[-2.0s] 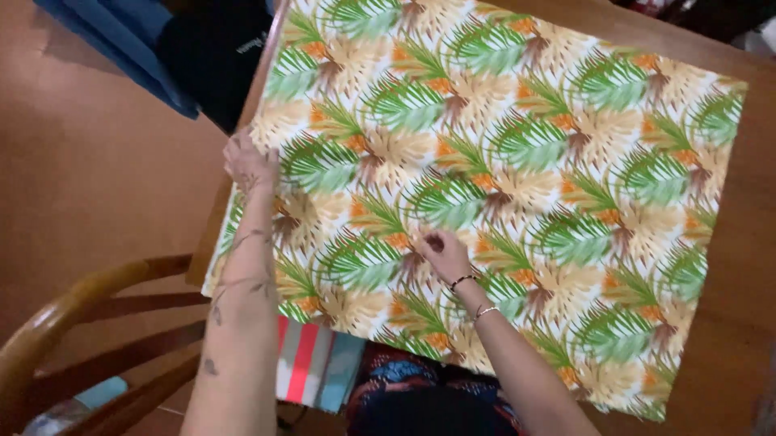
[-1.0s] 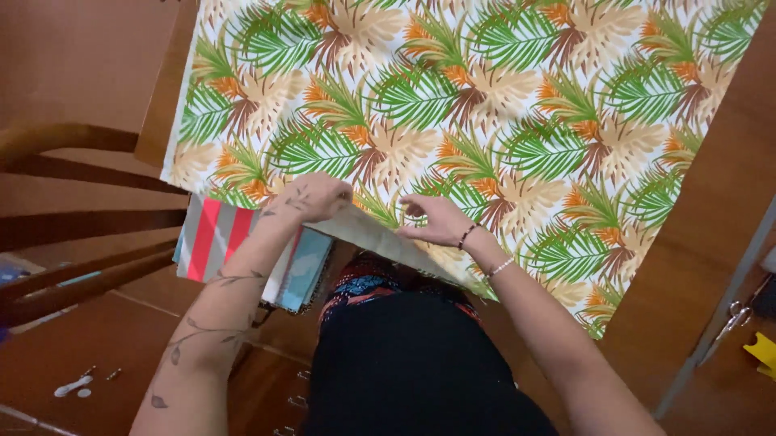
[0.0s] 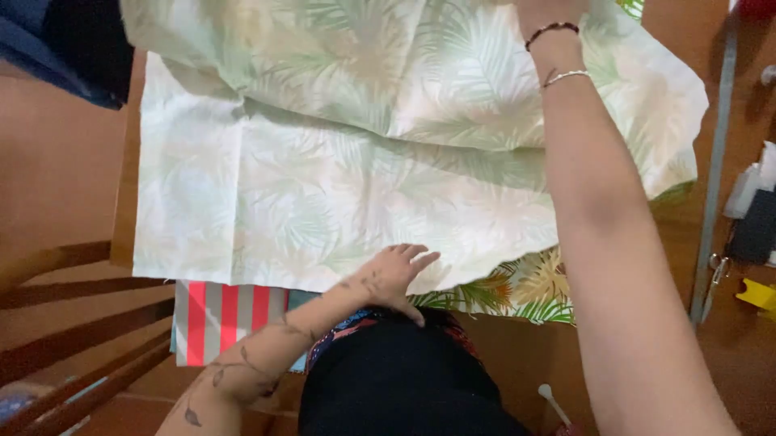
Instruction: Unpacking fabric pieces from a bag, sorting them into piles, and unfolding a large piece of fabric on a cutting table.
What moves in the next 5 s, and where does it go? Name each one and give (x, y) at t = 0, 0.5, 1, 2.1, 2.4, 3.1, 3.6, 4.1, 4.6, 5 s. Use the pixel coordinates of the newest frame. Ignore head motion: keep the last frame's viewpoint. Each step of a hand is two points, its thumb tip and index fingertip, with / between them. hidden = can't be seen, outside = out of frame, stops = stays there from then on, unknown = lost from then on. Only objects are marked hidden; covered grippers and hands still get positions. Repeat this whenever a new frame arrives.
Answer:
palm leaf print fabric: (400, 133) (392, 134) (399, 130) (408, 141) (403, 138) (405, 134) (385, 107) (387, 118) (386, 117) (377, 74)
left hand: (419, 312)/(435, 252) (424, 310)/(441, 265) (437, 290)/(443, 278) (467, 147)/(486, 146) (418, 166)/(439, 126) (472, 84)/(451, 85) (441, 251)/(452, 211) (423, 263)/(437, 213) (431, 264)/(426, 207) (333, 179)/(344, 157)

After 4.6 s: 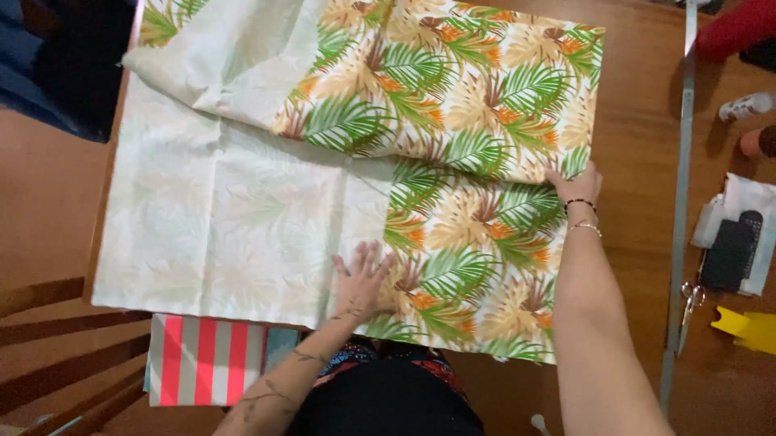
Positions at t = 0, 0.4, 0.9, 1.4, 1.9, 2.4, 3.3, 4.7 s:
palm leaf print fabric: (358, 163) (350, 124) (340, 118) (318, 122) (313, 139) (395, 144) (397, 152) (354, 141)
long flexible metal ruler: (681, 188) (681, 188) (681, 188) (681, 188) (681, 188) (681, 188) (681, 188) (660, 242)
left hand: (397, 311)/(393, 254) (304, 223)/(315, 202) (395, 272)/(386, 222) (206, 253)/(207, 236) (319, 227)/(293, 186) (291, 226)/(281, 177) (307, 212)/(300, 177) (327, 224)/(313, 190)
right hand: (545, 166)/(588, 160) (522, 173)/(539, 174) (513, 143)/(524, 138) (531, 219)/(547, 209) (541, 237)/(548, 240) (559, 359)/(574, 368) (613, 394)/(628, 409) (628, 388)/(637, 382)

